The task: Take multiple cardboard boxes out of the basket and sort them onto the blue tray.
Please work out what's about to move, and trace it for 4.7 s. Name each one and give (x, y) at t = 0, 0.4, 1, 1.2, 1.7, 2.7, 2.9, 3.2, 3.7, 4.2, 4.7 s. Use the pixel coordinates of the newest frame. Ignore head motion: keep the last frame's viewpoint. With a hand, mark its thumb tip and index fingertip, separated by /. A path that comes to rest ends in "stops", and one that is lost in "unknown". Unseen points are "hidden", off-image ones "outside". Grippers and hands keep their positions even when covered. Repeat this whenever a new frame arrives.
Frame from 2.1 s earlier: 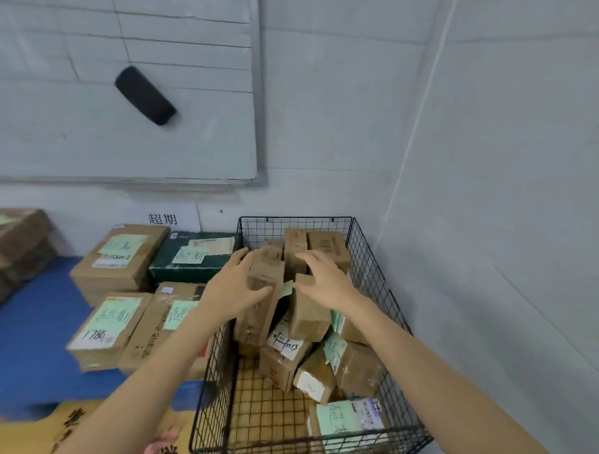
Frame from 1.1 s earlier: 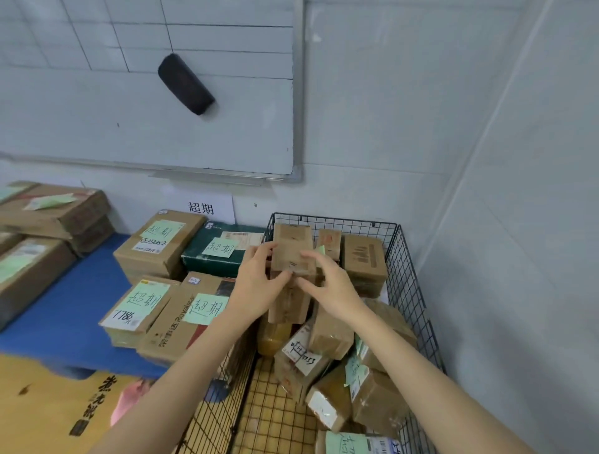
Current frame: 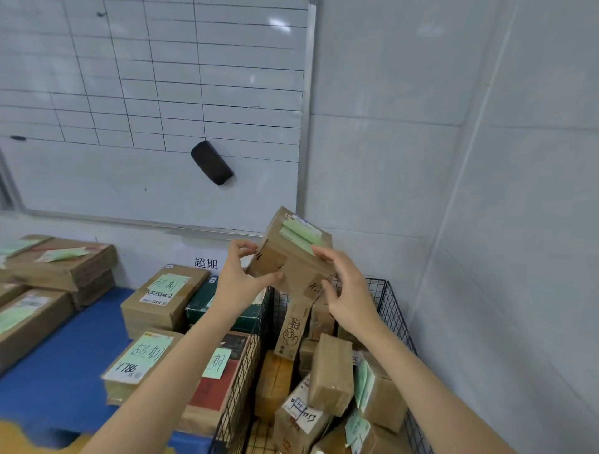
flat cardboard box with green 破损 note: (293, 255) (290, 252) (287, 232) (285, 231) (262, 238) (102, 291) (38, 296) outside outside outside outside
left hand: (283, 273)/(258, 246) (272, 251)/(257, 241) (272, 269)/(251, 227) (272, 272)/(250, 228) (246, 260)/(226, 237) (89, 336)/(53, 303) (34, 341)/outside outside outside outside outside
right hand: (323, 283)/(312, 247) (325, 278)/(304, 257) (306, 278)/(329, 224) (299, 284)/(328, 222) (281, 258)/(315, 218) (138, 319)/(171, 253) (88, 321)/(130, 249) outside/(18, 254) outside outside outside

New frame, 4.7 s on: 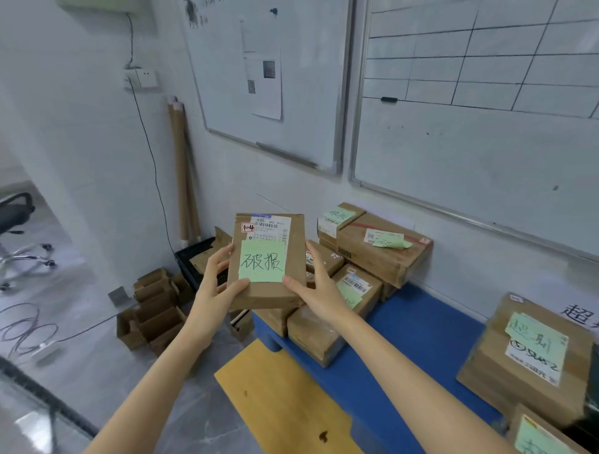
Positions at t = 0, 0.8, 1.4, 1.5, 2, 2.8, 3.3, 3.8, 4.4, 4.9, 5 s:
flat cardboard box with green 破损 note: (268, 260) (298, 239) (291, 238) (292, 240) (291, 241) (288, 240) hidden hidden hidden hidden hidden
left hand: (246, 277)/(233, 244) (286, 245)/(287, 224) (284, 240)/(288, 226) (283, 242)/(288, 227) (285, 243)/(289, 227) (378, 274)/(394, 252) outside unknown
right hand: (284, 278)/(306, 240) (330, 248)/(348, 230) (333, 254)/(352, 239) (331, 255)/(351, 240) (331, 260)/(349, 244) (444, 319)/(483, 296) unknown

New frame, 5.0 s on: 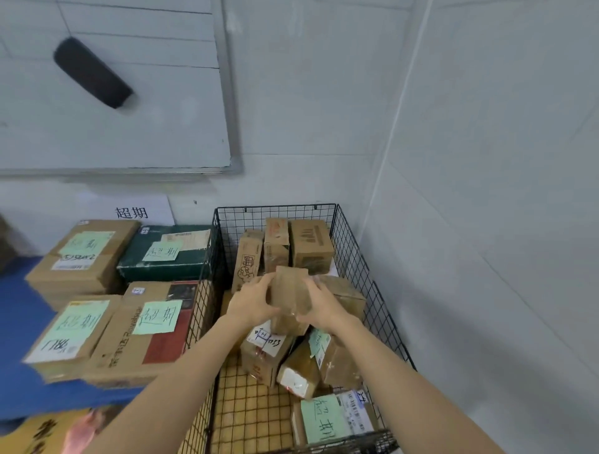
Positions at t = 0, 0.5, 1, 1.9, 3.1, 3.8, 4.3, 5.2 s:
small cardboard box with green 超期 note: (289, 300) (283, 295) (277, 240) (270, 183) (268, 177) (235, 165) (248, 164) (240, 175)
left hand: (290, 312)/(278, 274) (277, 315)/(270, 279) (279, 255)/(257, 217) (268, 210)/(234, 168) (257, 203)/(228, 165) (227, 196)/(176, 157) (243, 194)/(198, 162) (241, 217)/(193, 181)
right hand: (294, 320)/(296, 275) (284, 313)/(290, 273) (278, 258)/(302, 213) (272, 210)/(292, 165) (277, 221)/(286, 182) (274, 210)/(300, 169) (270, 208)/(299, 154) (264, 212)/(295, 146)

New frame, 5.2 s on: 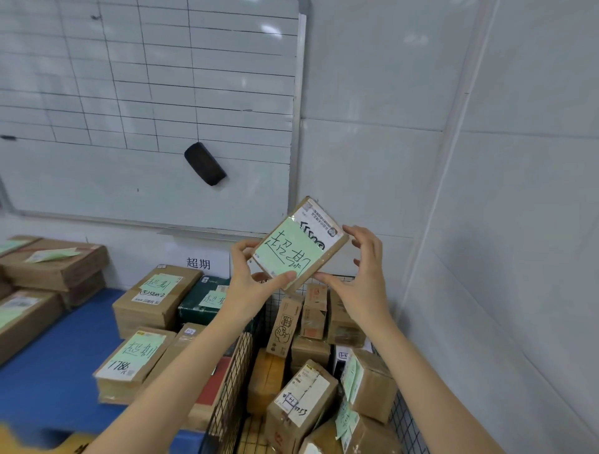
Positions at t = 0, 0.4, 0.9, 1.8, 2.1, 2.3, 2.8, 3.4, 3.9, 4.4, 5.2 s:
small cardboard box with green 超期 note: (298, 243) (259, 256) (148, 278) (50, 279) (59, 317) (71, 348) (98, 362) (95, 359) (101, 353) stops
left hand: (293, 275)/(263, 244) (257, 290)/(227, 257) (137, 316)/(107, 295) (24, 307)/(15, 280) (34, 338)/(28, 316) (44, 362)/(42, 347) (78, 370)/(70, 363) (74, 362)/(70, 350) (93, 320)/(103, 302) (194, 303)/(202, 277) (353, 366)/(348, 329)
right hand: (312, 274)/(341, 226) (273, 293)/(305, 237) (156, 329)/(192, 243) (45, 300)/(68, 254) (55, 330)/(80, 292) (85, 339)/(107, 307) (119, 348)/(139, 319) (121, 353)/(139, 323) (135, 317)/(153, 289) (235, 309)/(252, 276) (373, 367)/(383, 332)

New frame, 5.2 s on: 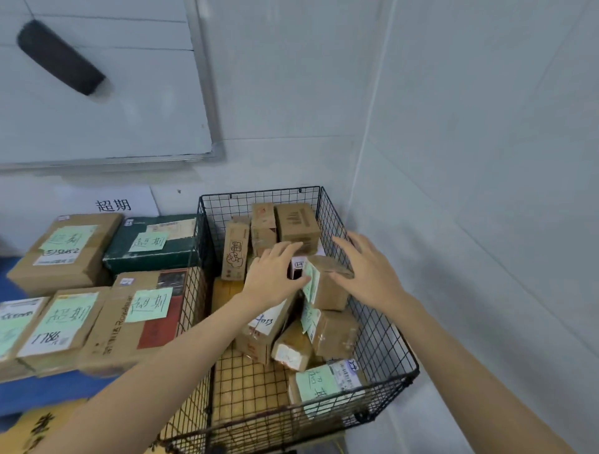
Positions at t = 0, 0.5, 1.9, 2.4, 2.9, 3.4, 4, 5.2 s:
small taped cardboard box with green 破损 note: (327, 283) (330, 283) (309, 230) (298, 208) (287, 191) (232, 195) (10, 248) outside
left hand: (309, 273)/(300, 240) (328, 285)/(322, 255) (296, 250)/(287, 220) (287, 239)/(274, 203) (282, 224)/(258, 177) (238, 234)/(200, 184) (29, 300)/outside outside
right hand: (328, 269)/(335, 235) (337, 275)/(339, 243) (311, 239)/(317, 211) (305, 223)/(312, 194) (295, 227)/(312, 179) (247, 224)/(259, 185) (50, 258)/(45, 216) outside

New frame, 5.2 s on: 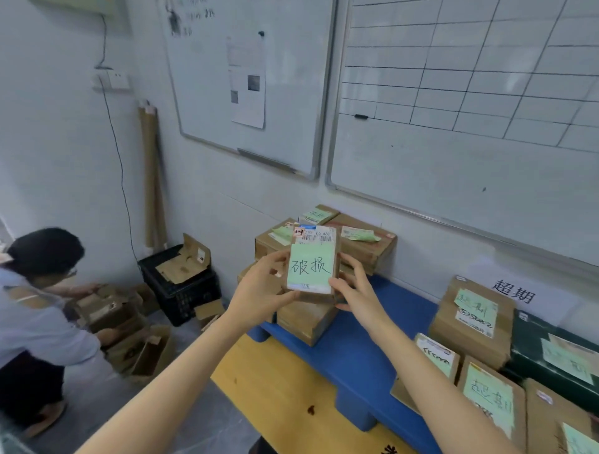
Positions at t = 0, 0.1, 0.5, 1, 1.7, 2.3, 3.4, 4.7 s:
small taped cardboard box with green 破损 note: (313, 262) (317, 255) (328, 253) (324, 259) (311, 250) (311, 250) hidden hidden
left hand: (302, 290)/(291, 251) (301, 275)/(291, 243) (301, 244)/(301, 222) (296, 234)/(304, 219) (285, 230)/(298, 218) (318, 243)/(336, 229) outside outside
right hand: (330, 279)/(338, 254) (331, 271)/(340, 248) (341, 266)/(351, 253) (340, 277)/(348, 268) (319, 277)/(331, 259) (348, 268)/(370, 256) unknown

